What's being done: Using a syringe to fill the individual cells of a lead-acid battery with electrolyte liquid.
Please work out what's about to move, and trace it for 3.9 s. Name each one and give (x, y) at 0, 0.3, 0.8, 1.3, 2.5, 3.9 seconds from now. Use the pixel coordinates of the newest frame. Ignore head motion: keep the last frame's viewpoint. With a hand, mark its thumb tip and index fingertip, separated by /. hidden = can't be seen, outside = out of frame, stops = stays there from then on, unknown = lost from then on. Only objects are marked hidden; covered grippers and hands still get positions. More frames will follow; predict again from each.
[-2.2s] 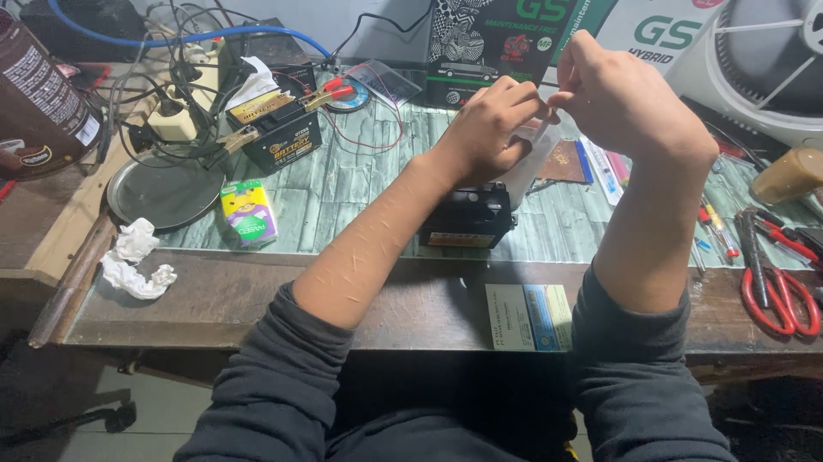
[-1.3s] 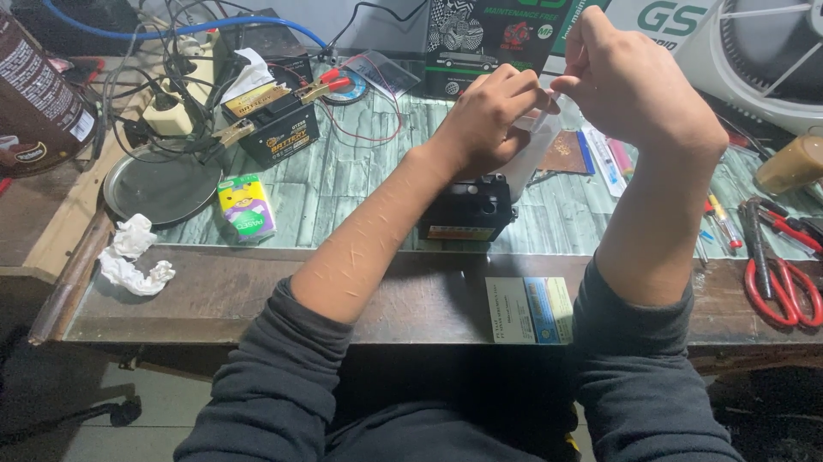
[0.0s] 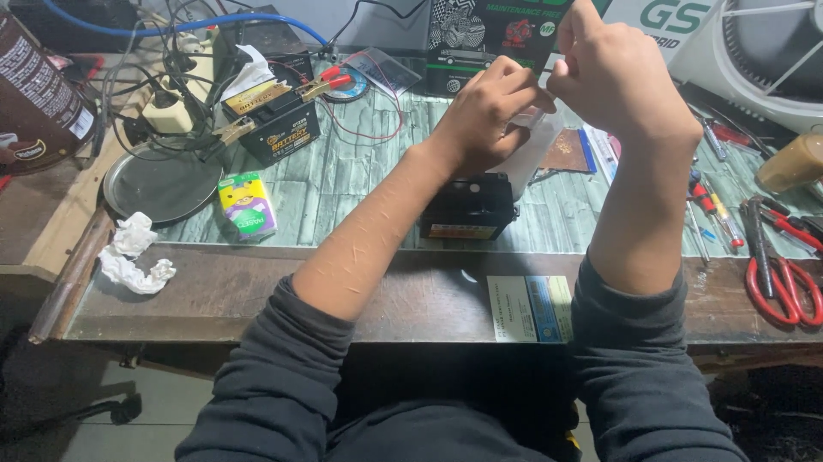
clear plastic syringe: (545, 98) (549, 99) (549, 101) (549, 101) (555, 101) (543, 50)
left hand: (524, 124)/(546, 110) (522, 125)/(549, 112) (521, 126)/(550, 109) (525, 124)/(529, 110) (517, 125)/(539, 114) (534, 69)/(532, 18)
right hand: (567, 69)/(573, 49) (568, 67)/(576, 48) (567, 66)/(585, 21) (558, 58)/(596, 89) (562, 60)/(595, 69) outside/(625, 35)

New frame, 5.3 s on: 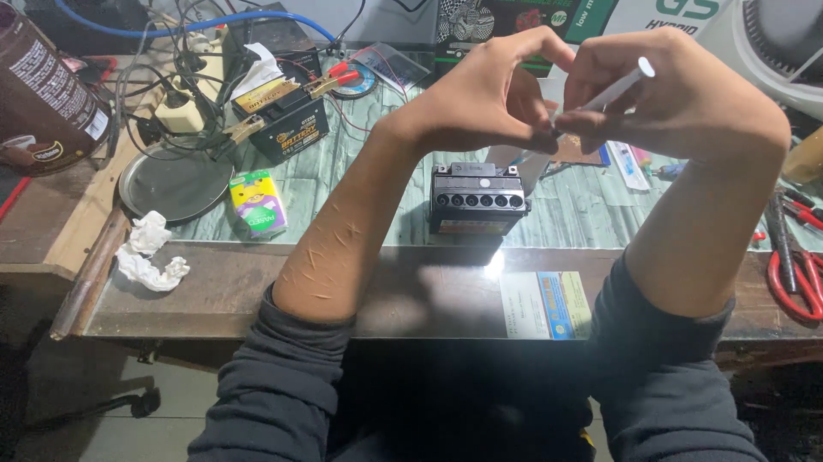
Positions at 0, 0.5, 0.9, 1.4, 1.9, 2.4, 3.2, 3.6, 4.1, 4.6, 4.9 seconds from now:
clear plastic syringe: (585, 109) (567, 159) (569, 158) (563, 157) (562, 169) (554, 162) (522, 170) (523, 168) (532, 158) stops
left hand: (564, 149)/(573, 83) (554, 181)/(574, 136) (552, 177)/(598, 121) (531, 175)/(585, 126) (530, 182)/(563, 160) (518, 181)/(535, 163) (508, 138)/(517, 111) (481, 100)/(485, 83) (475, 109)/(480, 98) (474, 122)/(477, 125) (476, 124)/(480, 130)
right hand: (562, 129)/(577, 114) (618, 52)/(554, 155) (565, 92)/(558, 171) (546, 100)/(546, 170) (528, 116)/(546, 190) (530, 110)/(539, 182) (481, 120)/(514, 185) (482, 122)/(515, 181) (499, 95)/(522, 167) (498, 98)/(521, 165) (502, 99)/(530, 169)

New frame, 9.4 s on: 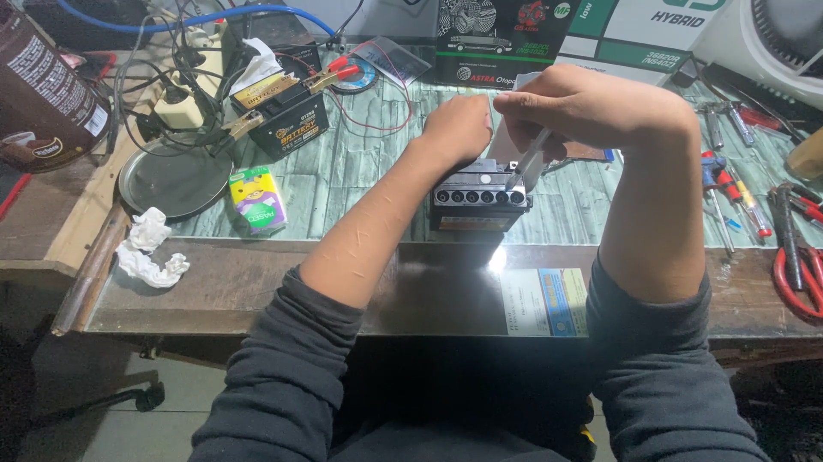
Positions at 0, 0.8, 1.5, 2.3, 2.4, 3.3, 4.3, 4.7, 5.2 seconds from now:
right hand: (495, 101)/(526, 153) (489, 109)/(527, 150) (485, 119)/(533, 153) (489, 103)/(525, 158) (493, 92)/(525, 155) (485, 125)/(529, 160) stops

